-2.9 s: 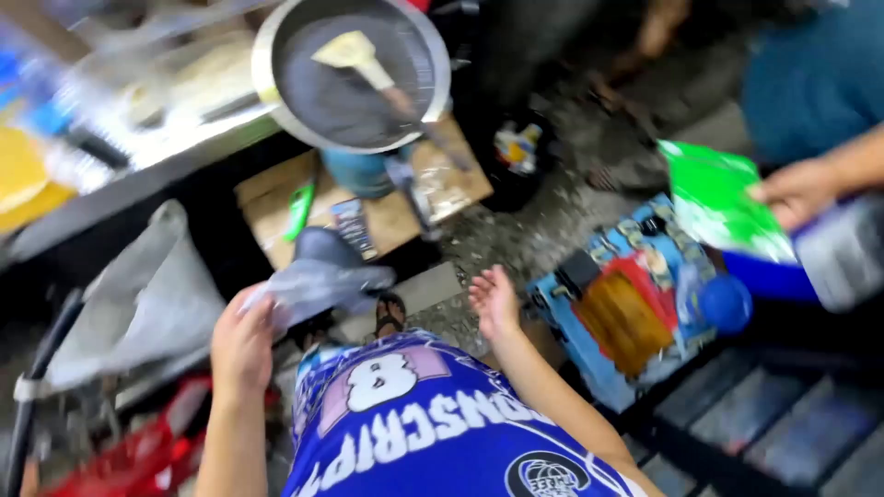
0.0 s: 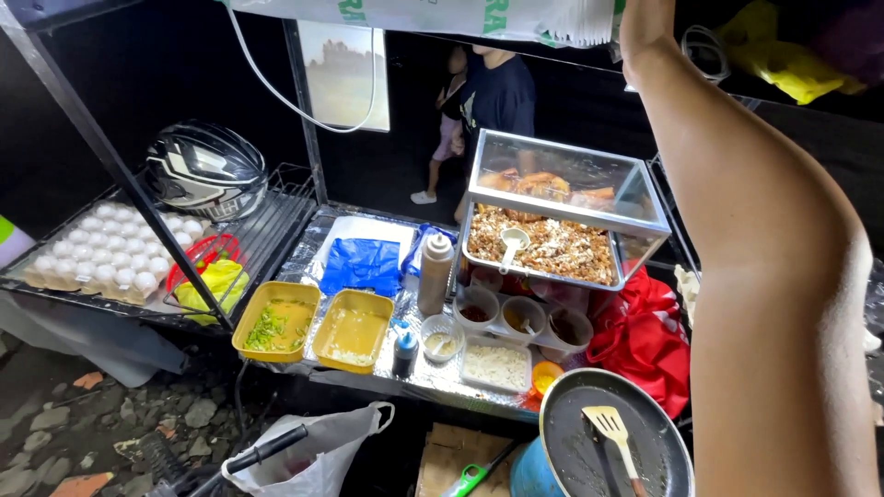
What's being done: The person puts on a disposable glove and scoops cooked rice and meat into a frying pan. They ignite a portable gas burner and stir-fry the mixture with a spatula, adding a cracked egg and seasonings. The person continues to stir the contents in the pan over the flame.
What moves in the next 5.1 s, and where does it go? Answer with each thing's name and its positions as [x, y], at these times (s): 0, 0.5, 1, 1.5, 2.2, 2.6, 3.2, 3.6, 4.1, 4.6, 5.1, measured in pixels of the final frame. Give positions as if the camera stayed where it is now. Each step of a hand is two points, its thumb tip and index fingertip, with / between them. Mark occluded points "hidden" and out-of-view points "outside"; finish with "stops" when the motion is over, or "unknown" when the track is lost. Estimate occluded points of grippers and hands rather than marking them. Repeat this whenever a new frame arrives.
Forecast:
clear disposable glove: hidden hidden outside [458, 484] outside [463, 493] outside outside outside outside outside

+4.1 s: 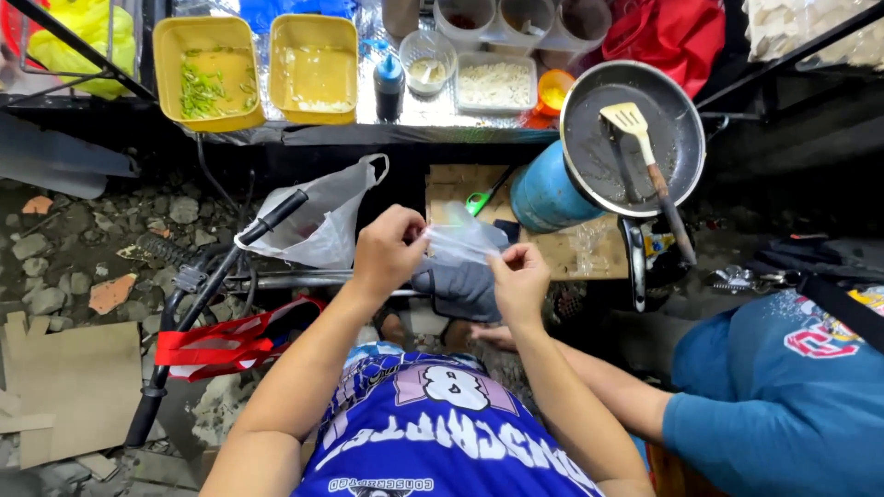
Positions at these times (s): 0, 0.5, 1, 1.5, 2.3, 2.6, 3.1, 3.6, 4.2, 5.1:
clear disposable glove: [461, 248] [473, 255] [497, 244] [490, 253] [477, 255] [474, 250] [492, 243] [504, 237] [500, 240] [496, 231]
left hand: [431, 235]/[429, 229] [467, 271]/[467, 285] [487, 239]/[505, 220] [466, 242]/[483, 209] [465, 249]/[472, 215] [460, 229]/[468, 201] [484, 226]/[480, 196] [480, 205]/[479, 186] [472, 204]/[483, 190] [493, 188]/[510, 212]
right hand: [495, 256]/[503, 259] [484, 278]/[486, 287] [500, 278]/[507, 298] [497, 309]/[506, 315] [498, 305]/[495, 317] [490, 301]/[485, 314] [492, 289]/[495, 293] [507, 281]/[509, 291] [503, 278]/[501, 287] [492, 276]/[497, 285]

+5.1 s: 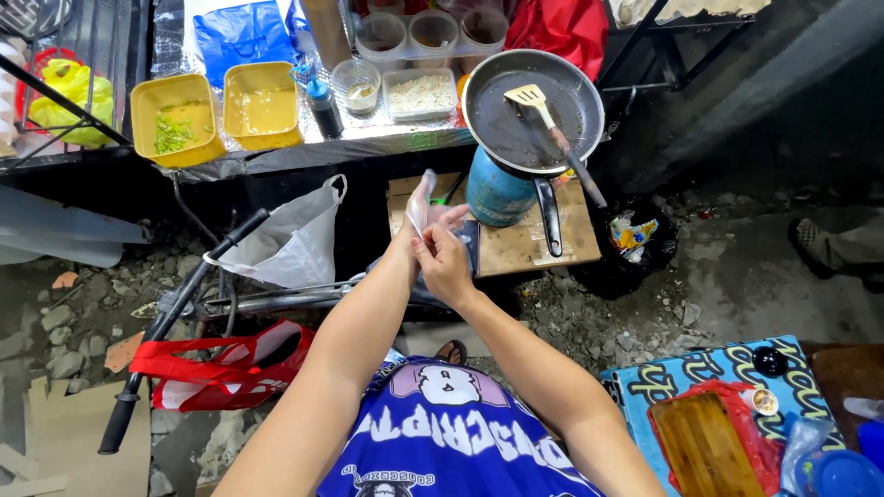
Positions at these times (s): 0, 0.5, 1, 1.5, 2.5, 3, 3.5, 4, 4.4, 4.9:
clear disposable glove: [428, 210] [426, 203] [424, 187] [416, 170] [416, 160] [400, 163] [398, 160] [384, 146] [371, 147] [368, 141]
left hand: [427, 178]/[455, 203] [422, 166]/[458, 197] [403, 144]/[438, 152] [423, 127]/[414, 117] [462, 144]/[418, 121] [438, 159]/[418, 126] [424, 152]/[417, 131] [411, 116]/[378, 72] [319, 102]/[345, 58] [311, 103]/[358, 40]
right hand: [413, 238]/[422, 248] [412, 237]/[421, 247] [408, 238]/[421, 245] [444, 210]/[447, 209] [462, 188]/[456, 189] [418, 209]/[428, 183] [416, 176]/[421, 177] [388, 223]/[421, 191] [407, 205]/[419, 225] [393, 213]/[407, 233]

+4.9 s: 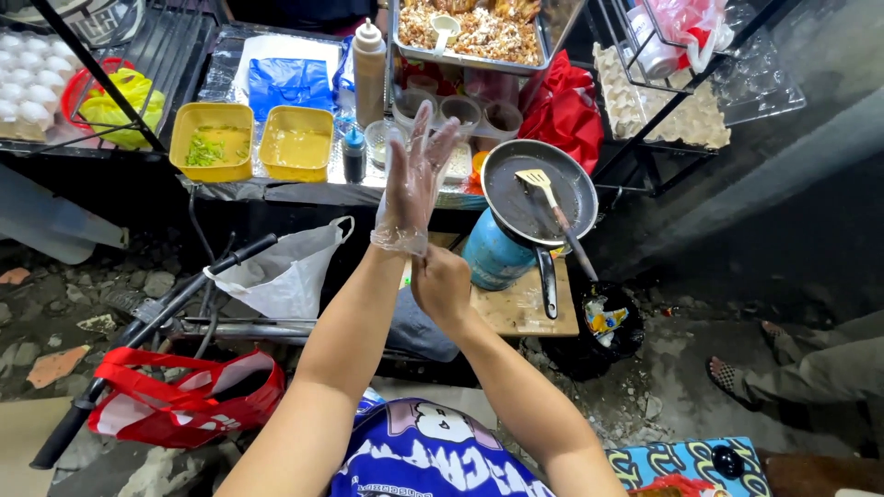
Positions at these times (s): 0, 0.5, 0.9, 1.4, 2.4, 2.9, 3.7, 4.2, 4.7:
clear disposable glove: [412, 182] [395, 182] [441, 133] [451, 80] hidden hidden hidden hidden hidden
cream slotted spatula with wooden handle: [558, 214] [558, 214] [558, 214] [558, 214] [558, 214] [558, 214] [587, 193] [561, 77] [537, 47]
small white plastic scoop: [445, 29] [445, 29] [445, 29] [445, 29] [445, 29] [449, 21] [486, 33] [464, 22] [462, 23]
left hand: [382, 141]/[424, 102] [413, 137]/[416, 156] [451, 105]/[453, 90] [443, 62]/[467, 33] [468, 32]/[462, 19] [442, 28]/[439, 41] [465, 40]/[460, 43] [446, 31]/[437, 39] [445, 31]/[440, 40]
right hand: [415, 249]/[423, 270] [398, 294]/[397, 293] [425, 180]/[428, 177] [400, 114]/[452, 96] [397, 130]/[459, 126] [605, 244]/[627, 247] [619, 226]/[624, 253] [603, 101]/[611, 102] [574, 57]/[582, 50]

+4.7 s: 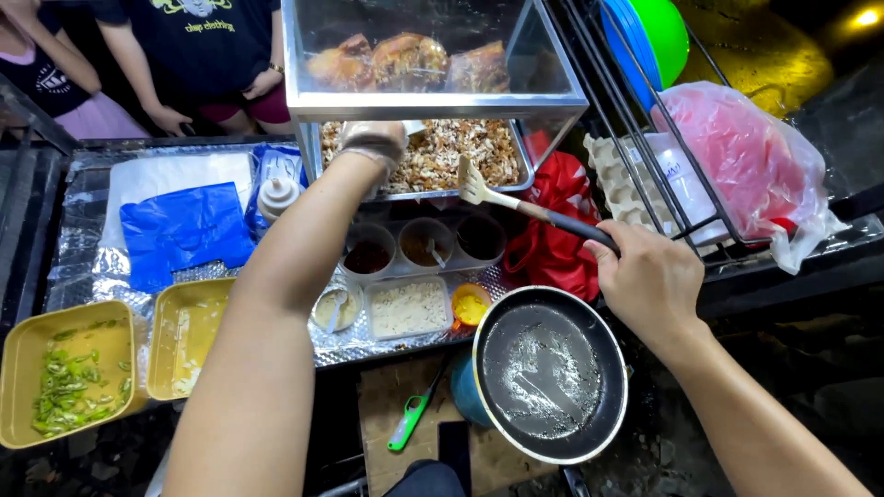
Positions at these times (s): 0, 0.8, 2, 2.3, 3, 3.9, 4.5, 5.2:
cream slotted spatula with wooden handle: [529, 208] [520, 198] [493, 141] [493, 129] [500, 120] [563, 232] [653, 408] [652, 403]
small white plastic scoop: [410, 128] [430, 152] [446, 136] [437, 151] [418, 149] [448, 147] [552, 346] [547, 330]
left hand: [390, 153]/[384, 159] [411, 165]/[406, 171] [434, 136]/[427, 139] [436, 150]/[428, 152] [408, 146]/[403, 150] [425, 168]/[432, 169] [518, 362]/[524, 359] [521, 344]/[507, 348]
right hand: [592, 244]/[601, 229] [567, 220]/[584, 211] [530, 125]/[548, 120] [529, 108]/[550, 97] [557, 83]/[554, 92] [627, 259]/[641, 250] [689, 471]/[693, 469] [693, 458]/[698, 457]

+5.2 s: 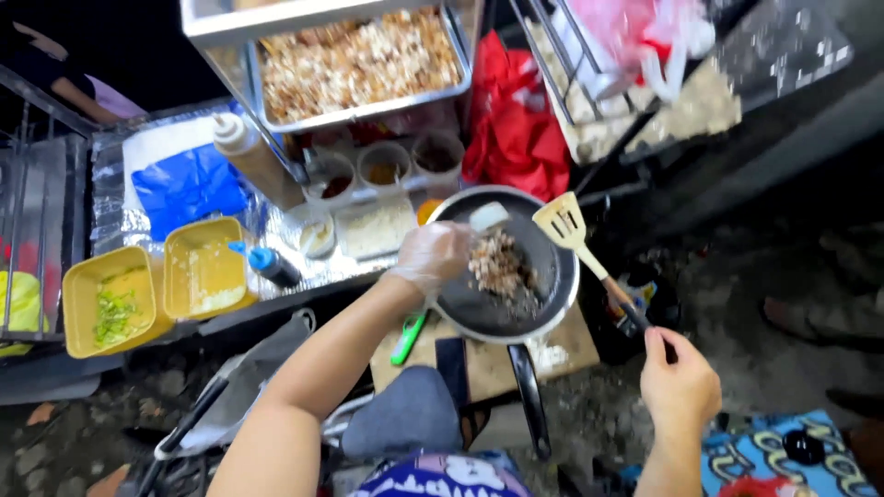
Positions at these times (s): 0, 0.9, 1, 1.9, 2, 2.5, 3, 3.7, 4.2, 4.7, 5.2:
cream slotted spatula with wooden handle: [606, 280] [435, 58] [435, 53] [440, 43] [447, 52] [639, 267] [656, 324] [650, 335] [651, 349] [644, 338] [650, 331]
small white plastic scoop: [486, 218] [385, 49] [393, 61] [384, 50] [384, 47] [492, 206] [513, 232] [393, 58] [436, 42] [441, 48] [467, 83]
left hand: [464, 236]/[455, 243] [372, 83]/[371, 86] [376, 84]/[373, 84] [376, 68]/[378, 64] [374, 70]/[375, 67] [466, 225]/[471, 235] [491, 249]/[486, 254] [389, 67]/[389, 83] [421, 53]/[416, 63] [437, 64]/[422, 85] [453, 103]/[448, 119]
right hand: [647, 327]/[657, 328] [485, 70]/[489, 49] [485, 58]/[485, 39] [497, 61]/[498, 39] [502, 79]/[507, 57] [666, 323]/[686, 318] [689, 381]/[704, 378] [675, 388]/[686, 399] [667, 396]/[678, 404] [665, 391]/[675, 397] [673, 389]/[687, 390]

